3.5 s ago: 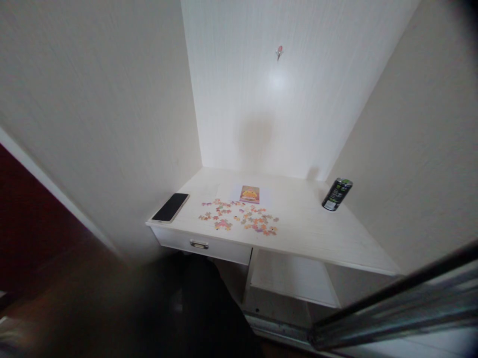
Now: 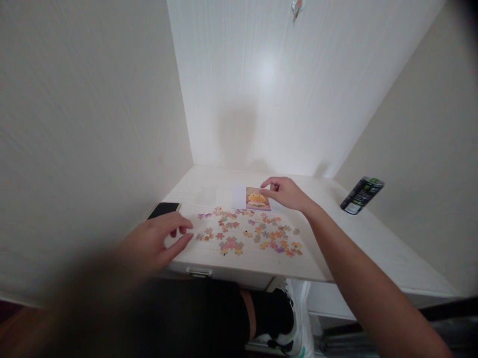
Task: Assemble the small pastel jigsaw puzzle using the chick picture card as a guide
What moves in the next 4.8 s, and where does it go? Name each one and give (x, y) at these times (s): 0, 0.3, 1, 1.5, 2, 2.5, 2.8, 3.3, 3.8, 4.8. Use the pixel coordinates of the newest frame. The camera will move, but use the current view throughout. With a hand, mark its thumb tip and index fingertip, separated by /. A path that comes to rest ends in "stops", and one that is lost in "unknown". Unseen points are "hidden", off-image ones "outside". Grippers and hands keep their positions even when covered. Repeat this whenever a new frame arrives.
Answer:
pale pink puzzle piece: hidden hidden hidden hidden hidden hidden hidden hidden (258, 214) (238, 207)
right hand: (262, 192)/(264, 192) (268, 196)/(268, 197) (263, 205)/(263, 208) (259, 213)/(257, 215) (263, 220)/(260, 219) (263, 213)/(259, 217) (261, 215)/(257, 218) (260, 211)/(255, 216) (263, 215)/(259, 216) (240, 214)/(240, 203)

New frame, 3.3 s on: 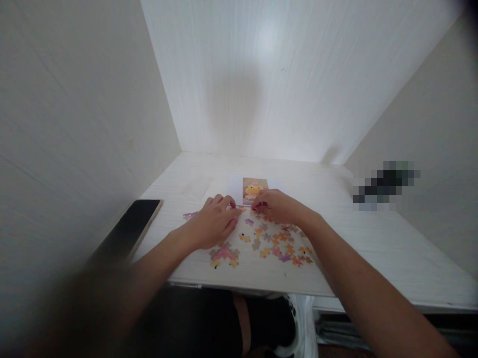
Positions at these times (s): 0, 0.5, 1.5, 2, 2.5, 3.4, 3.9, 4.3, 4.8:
pale pink puzzle piece: hidden (258, 212) (232, 208) (222, 206) (225, 208) (225, 209) (224, 209) (231, 216) (238, 219)
left hand: (237, 219)/(244, 215) (235, 221)/(238, 221) (231, 213)/(237, 206) (222, 211)/(226, 204) (222, 214)/(228, 206) (224, 216)/(223, 204) (223, 215)/(223, 203) (228, 220)/(232, 213) (236, 226)/(241, 221)
right hand: (259, 209)/(254, 214) (263, 213)/(259, 214) (233, 218)/(234, 202) (281, 169)/(282, 173) (287, 172)/(287, 177) (279, 177)/(280, 181) stops

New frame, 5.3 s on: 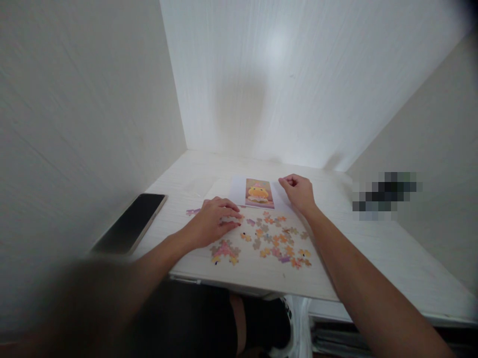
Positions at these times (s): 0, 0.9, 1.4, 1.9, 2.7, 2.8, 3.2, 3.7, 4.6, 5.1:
peach puzzle piece: hidden hidden hidden hidden (243, 212) (243, 210) (246, 212) (240, 204) (226, 198) (226, 198)
left hand: (239, 225)/(243, 220) (223, 217)/(226, 216) (236, 223)/(243, 213) (234, 219)/(244, 212) (230, 216)/(240, 208) (230, 216)/(239, 208) (229, 215)/(238, 208) (238, 211)/(239, 202) (225, 204)/(222, 197) (223, 204)/(221, 198)
right hand: (281, 179)/(281, 184) (273, 184)/(273, 187) (253, 205)/(245, 204) (255, 205)/(247, 204) (248, 214)/(244, 216) (246, 213)/(242, 211) (249, 215)/(245, 214) (243, 202)/(244, 199) (270, 177)/(272, 179) (288, 173)/(289, 175)

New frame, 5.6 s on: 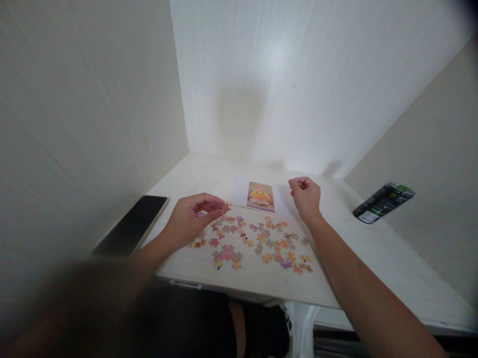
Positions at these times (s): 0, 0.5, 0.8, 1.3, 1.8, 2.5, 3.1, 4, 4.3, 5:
joined pink and yellow puzzle section: (227, 258) (227, 258) (227, 258) (227, 258) (232, 255) (234, 239) (230, 240) stops
pink and orange puzzle piece: (202, 242) (202, 242) (202, 242) (197, 266) hidden hidden (198, 266) stops
peach puzzle piece: (228, 205) (227, 208) (215, 207) stops
tan puzzle piece: hidden hidden hidden hidden hidden hidden hidden (215, 211) (217, 210) (225, 201)
left hand: (226, 212)/(224, 207) (226, 215)/(224, 211) (211, 237)/(211, 236) (193, 268)/(200, 266) (234, 297)/(243, 269) (243, 286)/(247, 255) (219, 213)/(219, 217) (211, 215)/(215, 216) (212, 216)/(218, 217) (224, 202)/(221, 202)

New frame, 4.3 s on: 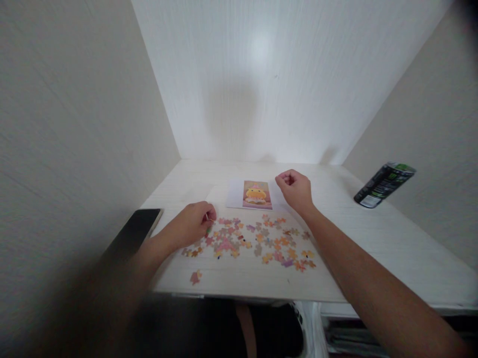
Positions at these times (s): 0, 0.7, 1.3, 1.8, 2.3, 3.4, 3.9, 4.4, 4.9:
tan puzzle piece: (211, 216) (216, 206) (215, 204) (218, 212) (226, 227) (202, 206) (227, 226) (226, 233) (226, 233)
left hand: (207, 222)/(214, 222) (214, 207)/(213, 207) (214, 208)/(212, 208) (220, 214)/(216, 216) (228, 231)/(224, 237) (206, 208)/(204, 204) (226, 228)/(229, 226) (225, 233)/(229, 233) (225, 233)/(228, 235)
right hand: (279, 179)/(278, 181) (279, 179)/(279, 180) (277, 180)/(278, 181) (277, 180)/(277, 182) (274, 182)/(273, 184) (240, 235)/(233, 238) (241, 230)/(237, 232) (235, 253)/(229, 249) (234, 253)/(228, 248)

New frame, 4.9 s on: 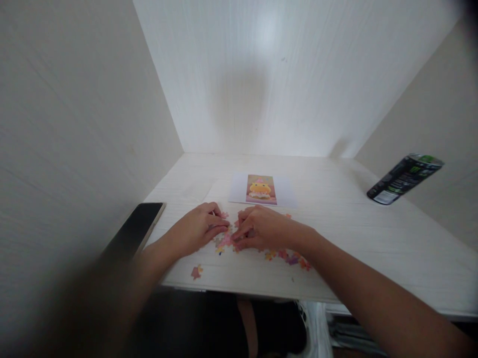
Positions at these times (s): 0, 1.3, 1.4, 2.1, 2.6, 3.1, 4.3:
left hand: (227, 229)/(231, 231) (229, 228)/(230, 230) (229, 229)/(230, 230) (217, 216)/(219, 219) (199, 213)/(203, 212) (195, 217)/(204, 212) (195, 231)/(196, 233)
right hand: (236, 250)/(230, 244) (236, 248)/(231, 241) (236, 249)/(231, 242) (247, 203)/(247, 205) (251, 212)/(243, 212) (260, 202)/(251, 199) (261, 197)/(256, 195)

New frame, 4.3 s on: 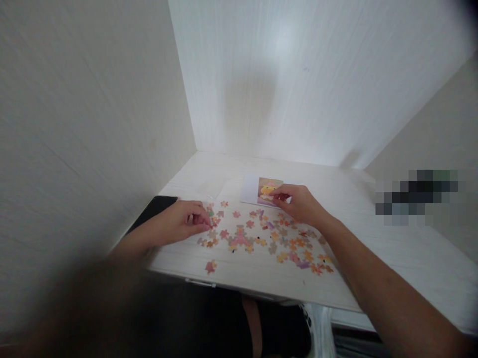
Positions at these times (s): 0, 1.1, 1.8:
beige puzzle piece: (213, 224) (221, 214) (246, 217)
left hand: (211, 226)/(210, 228) (221, 219)/(222, 218) (246, 223)/(244, 217)
right hand: (274, 200)/(268, 197) (264, 209)/(258, 207) (251, 219)/(247, 217)

